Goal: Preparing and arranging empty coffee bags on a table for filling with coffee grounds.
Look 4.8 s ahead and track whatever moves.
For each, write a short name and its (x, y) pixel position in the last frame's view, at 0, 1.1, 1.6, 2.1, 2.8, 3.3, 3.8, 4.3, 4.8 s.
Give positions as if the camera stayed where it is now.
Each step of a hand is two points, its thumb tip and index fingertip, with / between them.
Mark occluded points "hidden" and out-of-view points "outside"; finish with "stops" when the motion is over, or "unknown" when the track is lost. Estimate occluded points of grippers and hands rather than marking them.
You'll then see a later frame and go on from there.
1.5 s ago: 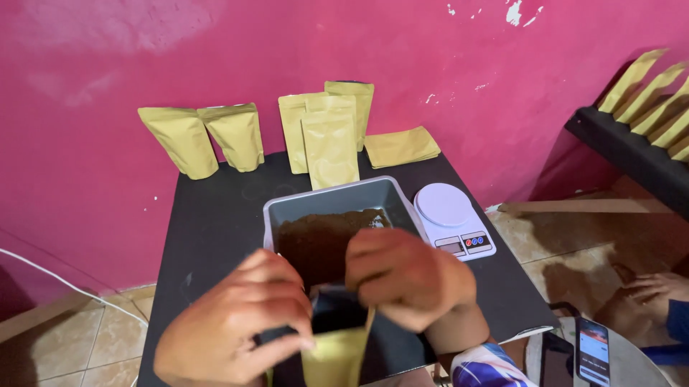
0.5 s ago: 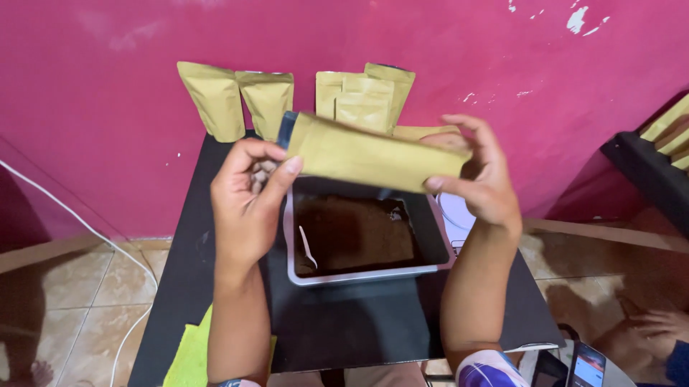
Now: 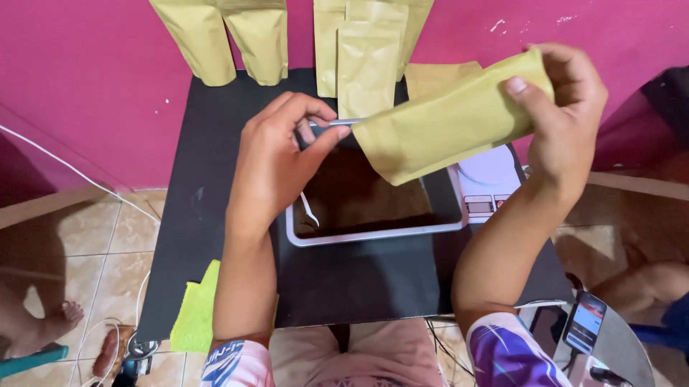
yellow kraft stand-up coffee pouch: (452, 120) (380, 125) (382, 125) (375, 127) (376, 130) (382, 124) (381, 124) (367, 118) (353, 108)
left hand: (344, 129)/(331, 124) (345, 144)/(338, 125) (370, 168)/(360, 103) (364, 158)/(347, 146) (371, 162)/(358, 143) (371, 161)/(363, 141) (376, 161)/(366, 137) (370, 149)/(357, 125) (368, 133)/(348, 104)
right hand: (512, 80)/(529, 51) (385, 126)/(402, 74) (375, 132)/(389, 84) (363, 132)/(378, 84) (369, 131)/(393, 76) (366, 128)/(397, 71) (365, 124)/(400, 66) (374, 120)/(407, 61) (397, 124)/(400, 94)

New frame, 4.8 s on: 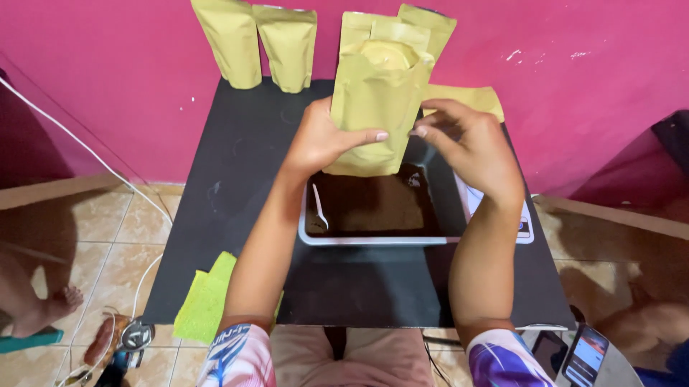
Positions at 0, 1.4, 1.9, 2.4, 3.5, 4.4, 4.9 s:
yellow kraft stand-up coffee pouch: (376, 114) (394, 138) (395, 138) (402, 104) (403, 81) (406, 107) (399, 111)
left hand: (388, 138)/(371, 110) (357, 99)/(352, 93) (360, 98)/(355, 88) (355, 110)/(353, 101) (352, 120)/(349, 107) (360, 129)/(356, 122) (360, 126)/(358, 121)
right hand: (416, 132)/(421, 105) (448, 118)/(445, 126) (450, 112)/(448, 115) (435, 125)/(442, 109) (422, 144)/(425, 141) (425, 152)/(423, 143) (426, 144)/(425, 143)

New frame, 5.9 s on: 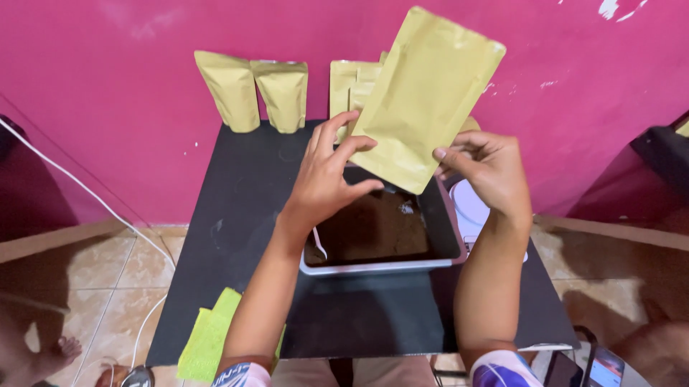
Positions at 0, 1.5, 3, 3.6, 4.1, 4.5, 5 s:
yellow kraft stand-up coffee pouch: (424, 101) (305, 141) (397, 162) (404, 164) (389, 168) (377, 181) (365, 178)
left hand: (381, 187)/(370, 141) (287, 112)/(295, 112) (420, 215)/(365, 118) (390, 186)/(368, 124) (358, 158)/(352, 159) (349, 176)/(345, 168) (332, 172)/(331, 161)
right hand: (439, 155)/(441, 147) (368, 189)/(361, 188) (395, 181)/(414, 107) (428, 153)/(441, 108) (417, 156)/(429, 113) (406, 174)/(407, 131) (395, 171)/(394, 142)

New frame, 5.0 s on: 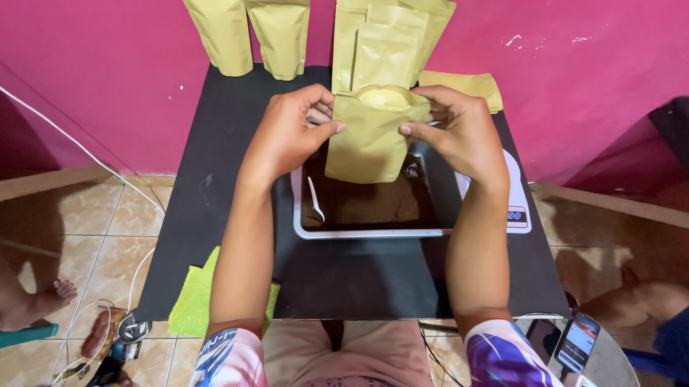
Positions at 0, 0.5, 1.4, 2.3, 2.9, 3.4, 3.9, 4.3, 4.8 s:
yellow kraft stand-up coffee pouch: (372, 137) (373, 122) (371, 142) (378, 155) (381, 125) (385, 111) (392, 99) (385, 97) (385, 91)
left hand: (336, 128)/(335, 115) (338, 115)/(338, 102) (331, 135)/(333, 126) (337, 149)/(339, 137) (336, 125)/(336, 107) (340, 136)/(341, 116) (349, 146)/(349, 127) (379, 144)/(374, 115) (380, 129)/(369, 113)
right hand: (407, 131)/(409, 96) (408, 120)/(416, 88) (405, 144)/(403, 120) (416, 151)/(413, 128) (420, 123)/(433, 89) (424, 144)/(428, 132) (419, 149)/(425, 141) (413, 152)/(420, 143) (396, 168)/(401, 161)

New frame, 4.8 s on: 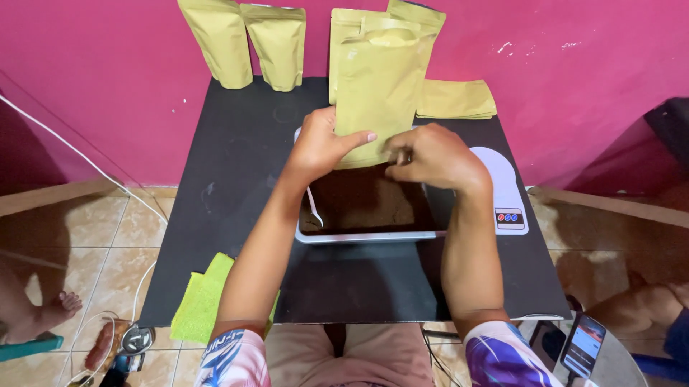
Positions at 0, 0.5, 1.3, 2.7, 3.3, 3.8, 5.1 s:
yellow kraft stand-up coffee pouch: (378, 100) (371, 96) (363, 88) (359, 66) (381, 53) (323, 75) (388, 80)
left hand: (374, 137)/(363, 121) (371, 133)/(360, 119) (366, 126)/(357, 110) (363, 122)/(355, 105) (363, 120)/(314, 56) (352, 109)/(335, 70) (351, 133)/(345, 118)
right hand: (391, 174)/(396, 167) (385, 170)/(395, 168) (406, 153)/(418, 151) (385, 158)/(386, 140) (399, 123)/(405, 109) (366, 132)/(370, 112) (414, 125)/(417, 116)

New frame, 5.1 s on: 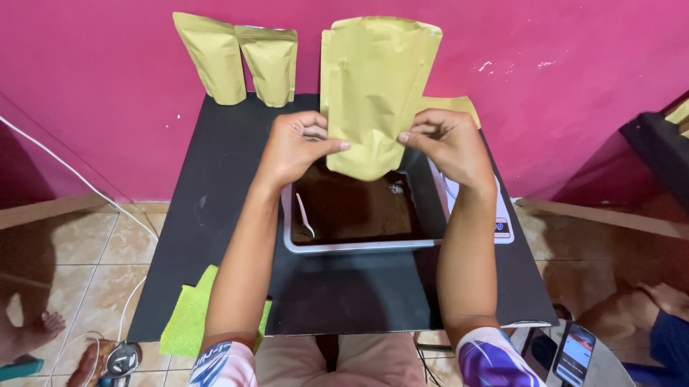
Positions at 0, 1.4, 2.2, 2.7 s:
yellow kraft stand-up coffee pouch: (378, 97) (346, 85) (366, 108) (368, 110)
left hand: (344, 146)/(337, 133) (356, 132)/(339, 128) (367, 136)/(356, 137) (370, 136)/(360, 133)
right hand: (403, 139)/(406, 131) (370, 183)/(382, 178) (393, 151)/(400, 155) (386, 161)/(387, 148)

